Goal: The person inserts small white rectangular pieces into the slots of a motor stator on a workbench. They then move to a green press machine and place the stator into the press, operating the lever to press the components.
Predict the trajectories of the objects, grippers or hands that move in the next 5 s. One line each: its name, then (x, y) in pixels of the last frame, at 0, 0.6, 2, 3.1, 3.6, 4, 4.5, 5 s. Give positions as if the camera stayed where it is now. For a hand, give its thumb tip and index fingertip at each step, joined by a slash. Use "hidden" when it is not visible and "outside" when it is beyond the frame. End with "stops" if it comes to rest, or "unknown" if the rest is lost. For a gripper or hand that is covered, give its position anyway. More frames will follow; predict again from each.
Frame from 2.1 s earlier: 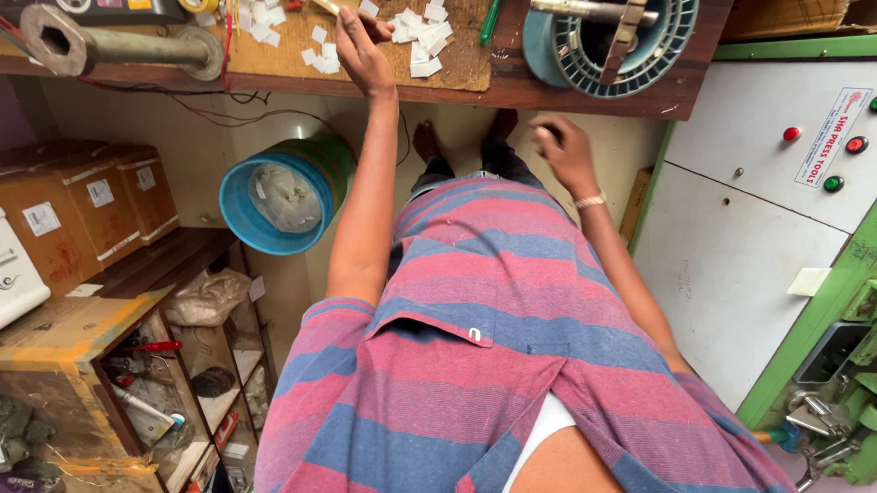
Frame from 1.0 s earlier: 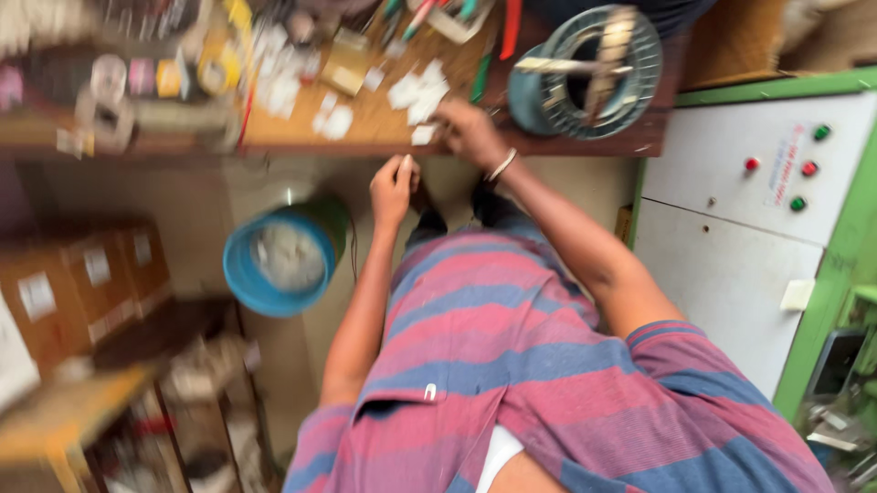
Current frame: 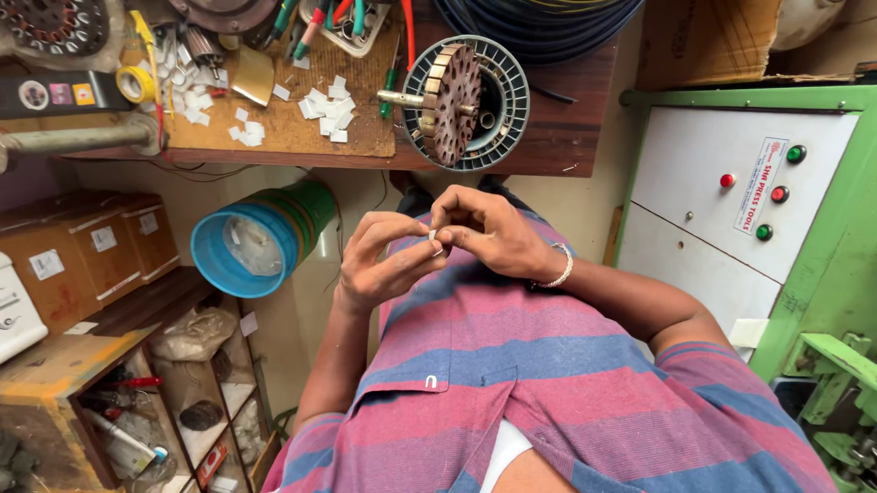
small white insulation piece: (434, 237) (435, 211) hidden hidden hidden hidden hidden hidden
small white insulation piece: (338, 136) (338, 136) (338, 136) (344, 134) (337, 141) (417, 217) (427, 232) (444, 177)
left hand: (450, 261)/(436, 241) (441, 210)/(428, 208) (442, 148)/(419, 93) (350, 138)/(326, 140) (329, 144)/(325, 148) (410, 209)/(404, 199) (435, 235)/(417, 218) (421, 187)/(417, 173)
right hand: (442, 236)/(439, 226) (437, 218)/(443, 206) (523, 109)/(523, 97) (563, 99)/(558, 98) (550, 124)/(545, 124) (421, 220)/(415, 202) (435, 223)/(432, 215) (445, 183)/(452, 181)

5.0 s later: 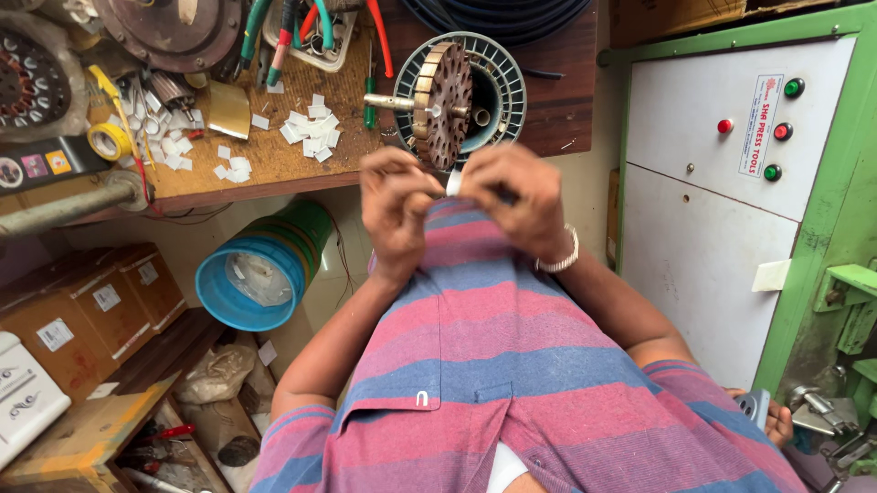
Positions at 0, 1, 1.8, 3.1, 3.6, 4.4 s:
small white insulation piece: (454, 182) (439, 115) hidden hidden hidden hidden
small white insulation piece: hidden hidden (323, 149) (445, 199) (427, 223) (445, 121)
left hand: (437, 199)/(428, 185) (448, 158)/(418, 99) (339, 150)/(319, 143) (445, 229)/(412, 177) (447, 231)/(419, 228) (446, 156)/(421, 107)
right hand: (458, 190)/(466, 186) (443, 113)/(447, 104) (549, 109)/(550, 107) (451, 198)/(449, 186) (439, 222)/(435, 210) (445, 124)/(452, 122)

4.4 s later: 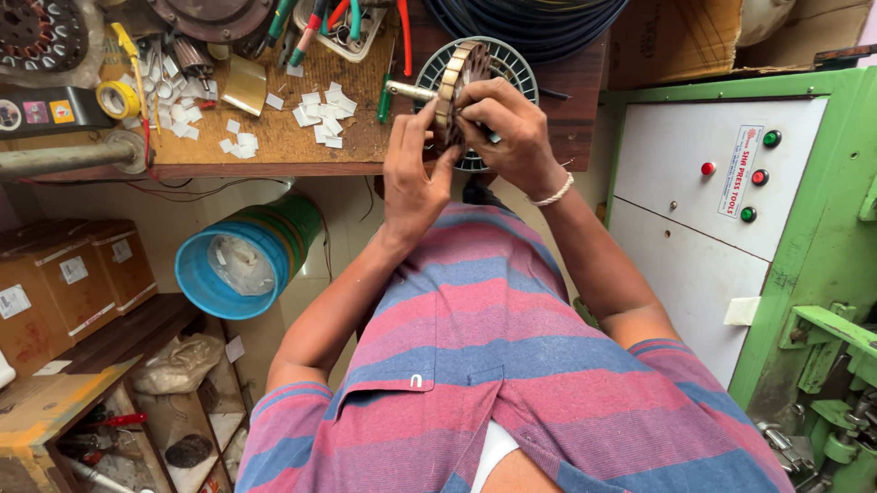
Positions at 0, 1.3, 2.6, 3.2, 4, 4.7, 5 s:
small white insulation piece: hidden hidden (450, 193) (474, 188) (457, 177) (469, 128) hidden
left hand: (454, 148)/(438, 95) (304, 102)/(304, 86) (459, 208)/(440, 199) (478, 201)/(460, 196) (458, 175)/(446, 185) (462, 154)/(425, 98) (459, 143)/(438, 86)
right hand: (458, 115)/(465, 113) (564, 99)/(568, 101) (458, 193)/(460, 185) (490, 172)/(470, 168) (467, 198)/(466, 176) (472, 130)/(481, 130) (460, 107)/(469, 106)

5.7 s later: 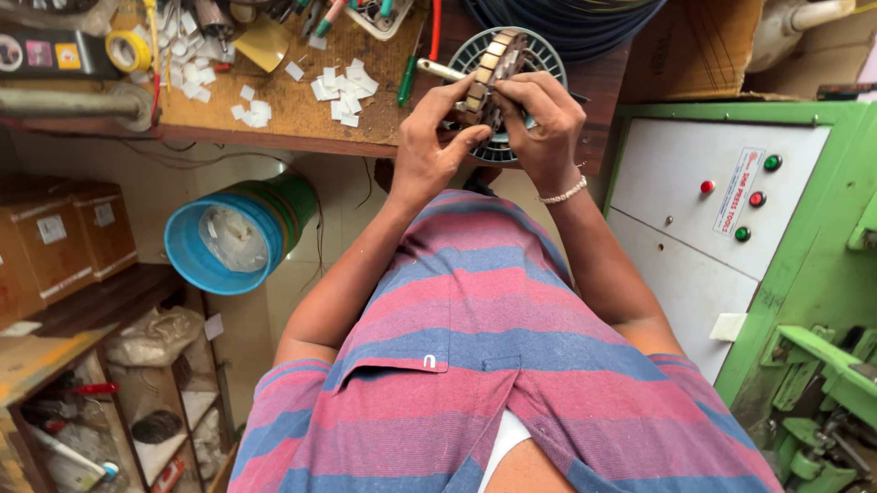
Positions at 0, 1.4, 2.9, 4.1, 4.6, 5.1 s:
small white insulation piece: hidden (443, 172) (496, 97) hidden hidden hidden
left hand: (491, 131)/(474, 72) (431, 169)/(416, 130) (484, 135)/(476, 93) (484, 124)/(476, 77) (349, 145)/(339, 127) (356, 131)/(353, 121)
right hand: (496, 91)/(498, 83) (468, 178)/(461, 163) (495, 99)/(505, 97) (515, 94)/(516, 84) (548, 108)/(542, 107) (549, 116)/(540, 113)

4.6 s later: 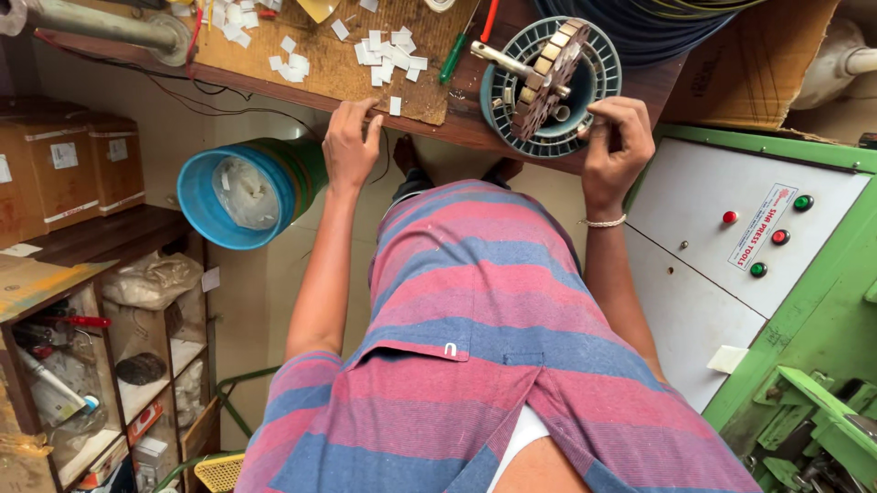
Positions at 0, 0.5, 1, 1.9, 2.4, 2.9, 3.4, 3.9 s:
small white insulation piece: (395, 105) (393, 116) (483, 175) (526, 171) (563, 128) hidden hidden hidden
left hand: (384, 115)/(378, 94) (392, 103)/(392, 91) (495, 152)/(503, 128) (521, 169)/(511, 168) (520, 147)/(505, 94) (535, 112)/(544, 49) (540, 116)/(534, 59) (480, 96)/(473, 70)
right hand: (598, 107)/(592, 106) (598, 116)/(590, 111) (490, 181)/(489, 171) (521, 187)/(527, 172) (555, 139)/(567, 144) (551, 85)/(570, 85) (553, 82)/(564, 76) (585, 83)/(591, 78)

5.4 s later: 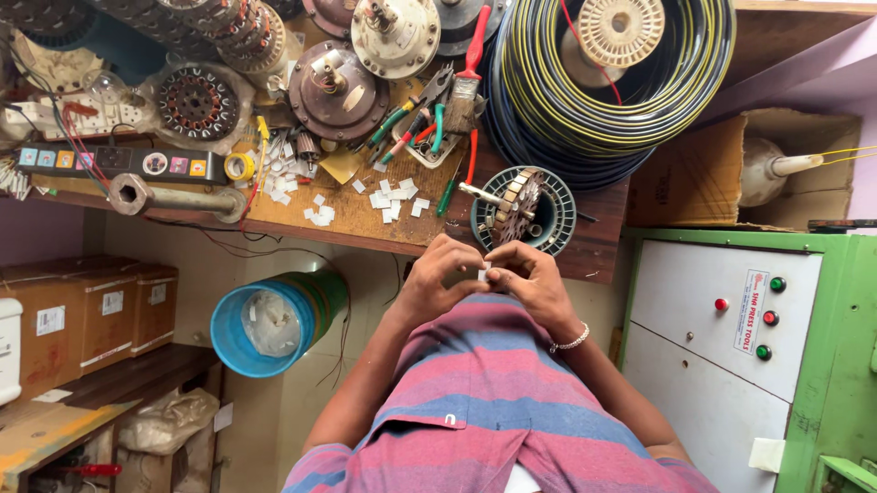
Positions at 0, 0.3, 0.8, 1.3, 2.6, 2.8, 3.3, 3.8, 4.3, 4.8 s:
small white insulation piece: (484, 273) (485, 280) (506, 278) hidden hidden hidden hidden hidden hidden hidden
small white insulation piece: hidden hidden hidden hidden hidden (378, 193) (388, 199) (490, 290) (487, 279) (523, 234)
left hand: (488, 285)/(480, 267) (493, 291)/(481, 279) (509, 282)/(499, 278) (505, 241)/(501, 208) (386, 195)/(376, 180) (388, 193)/(376, 177) (400, 208)/(390, 189) (496, 302)/(494, 283) (498, 283)/(480, 278) (493, 243)/(478, 214)
right hand: (491, 271)/(488, 261) (491, 282)/(489, 276) (503, 284)/(510, 277) (516, 219)/(523, 219) (585, 229)/(586, 227) (627, 224)/(624, 223) (522, 279)/(514, 275) (499, 282)/(497, 275) (493, 297)/(495, 280) (521, 240)/(528, 240)

